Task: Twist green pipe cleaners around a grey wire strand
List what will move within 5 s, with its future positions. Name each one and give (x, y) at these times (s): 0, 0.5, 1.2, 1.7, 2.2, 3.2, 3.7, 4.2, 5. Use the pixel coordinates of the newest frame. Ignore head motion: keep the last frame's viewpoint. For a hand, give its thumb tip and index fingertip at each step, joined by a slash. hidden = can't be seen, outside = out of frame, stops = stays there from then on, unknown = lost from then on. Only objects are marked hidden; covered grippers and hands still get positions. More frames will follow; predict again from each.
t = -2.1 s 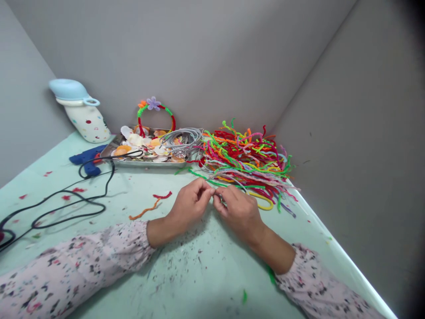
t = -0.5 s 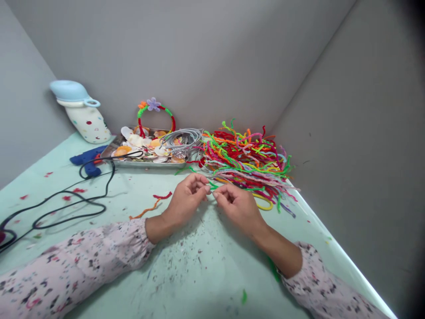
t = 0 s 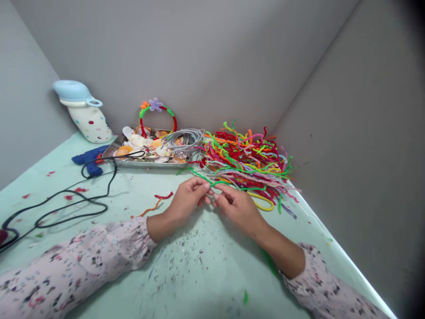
long green pipe cleaner: (268, 258) (257, 241) (264, 158) (269, 209) (272, 208) (274, 209) (232, 264) (229, 256) (231, 253)
grey wire strand: (212, 200) (212, 196) (213, 192) (213, 194) (214, 196) (215, 192) (226, 201) (214, 190) (214, 194)
left hand: (212, 185)/(211, 188) (211, 184)/(209, 195) (211, 185)/(210, 194) (213, 187)/(212, 195) (213, 189)/(213, 199) (214, 189)/(212, 199) (212, 187)/(208, 200) (212, 186)/(207, 199) (210, 185)/(204, 197)
right hand: (217, 196)/(209, 190) (219, 195)/(216, 179) (236, 177)/(233, 163) (219, 193)/(215, 195) (220, 193)/(218, 198) (221, 189)/(221, 198) (219, 198)/(213, 198) stops

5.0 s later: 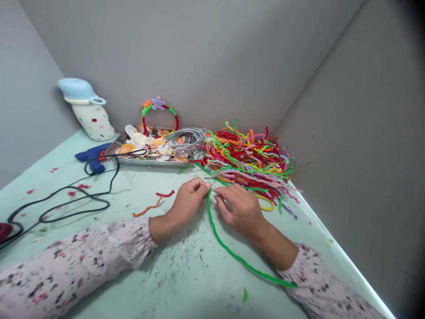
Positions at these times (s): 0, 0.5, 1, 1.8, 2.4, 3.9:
long green pipe cleaner: (230, 253) (236, 250) (238, 243) (237, 248) (241, 252) (213, 192)
grey wire strand: (214, 193) (218, 189) (218, 188) (218, 188) (223, 197) (216, 198)
left hand: (211, 184)/(205, 196) (214, 188)/(211, 193) (213, 189)/(212, 191) (211, 184)/(210, 193) (213, 190)/(210, 199) (211, 185)/(206, 196)

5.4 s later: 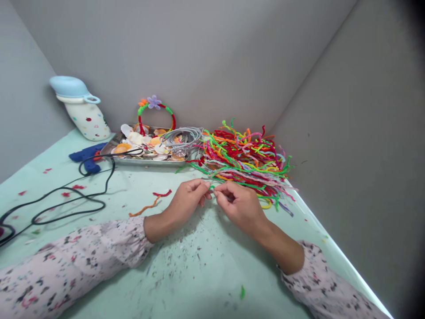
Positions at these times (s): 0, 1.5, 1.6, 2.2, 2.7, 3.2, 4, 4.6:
long green pipe cleaner: (212, 188) (246, 167) (250, 165) (266, 174) (265, 171) (247, 224) (211, 256) (213, 254)
grey wire strand: (214, 195) (210, 195) (211, 193) (213, 194) (213, 195) (213, 193) (211, 185) (212, 183)
right hand: (218, 194)/(214, 194) (215, 193)/(218, 170) (217, 191)/(221, 166) (215, 193)/(214, 189) (217, 194)/(213, 192) (219, 194)/(212, 191) (217, 196)/(211, 196) (217, 196)/(211, 196)

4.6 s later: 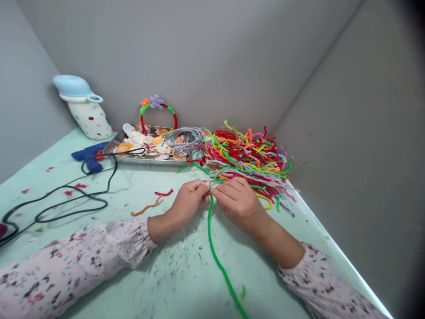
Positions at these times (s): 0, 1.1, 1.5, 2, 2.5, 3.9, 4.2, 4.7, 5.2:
long green pipe cleaner: (214, 254) (214, 251) (216, 251) (215, 252) (216, 251) (239, 231) (215, 191) (224, 169) (219, 183)
grey wire strand: (213, 183) (217, 181) (217, 182) (217, 182) (221, 182) (216, 183) (216, 194) (228, 204) (222, 195)
right hand: (218, 196)/(212, 196) (222, 193)/(218, 189) (222, 192)/(219, 189) (222, 193)/(219, 191) (217, 196)/(216, 193) (218, 203)/(207, 187) (217, 200)/(213, 179) (232, 179)/(228, 164) (225, 183)/(222, 193)

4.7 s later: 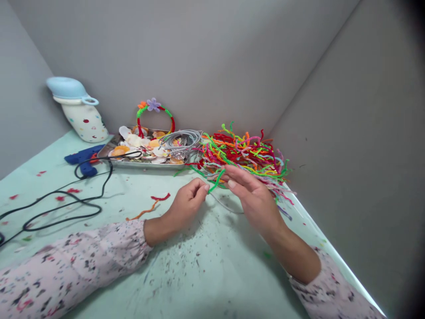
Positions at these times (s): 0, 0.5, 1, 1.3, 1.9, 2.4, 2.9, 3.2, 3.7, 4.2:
long green pipe cleaner: (222, 173) (217, 186) (256, 181) (263, 182) (269, 225) (266, 225) (235, 251) (232, 255) (233, 249) (230, 250)
grey wire strand: (226, 207) (220, 199) (225, 211) (224, 207) (229, 202) (228, 201) (215, 187) (215, 186) stops
right hand: (229, 183)/(226, 168) (223, 187)/(220, 196) (216, 189)/(219, 198) (218, 188)/(222, 198) (217, 196)/(213, 197) (218, 197)/(214, 198) (218, 204)/(210, 201) (215, 206)/(208, 203) (218, 199)/(213, 194) (221, 197)/(215, 191)

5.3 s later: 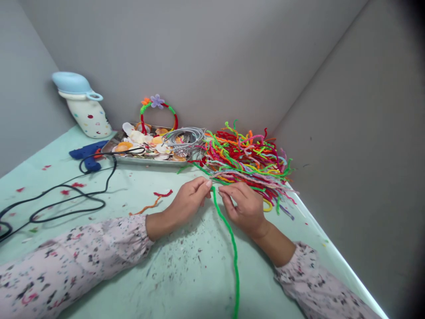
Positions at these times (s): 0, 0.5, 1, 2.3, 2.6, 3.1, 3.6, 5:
long green pipe cleaner: (235, 248) (234, 249) (239, 242) (236, 244) (233, 247) (235, 245) (238, 248) (219, 186)
grey wire strand: (220, 185) (219, 185) (220, 184) (221, 186) (221, 185) (228, 183) (230, 185) (233, 185)
right hand: (223, 195)/(219, 190) (222, 195)/(219, 190) (228, 188)/(226, 183) (230, 189)/(228, 185) (228, 190)/(227, 186) (223, 200)/(219, 194) (219, 197)/(213, 196) (217, 193)/(215, 196)

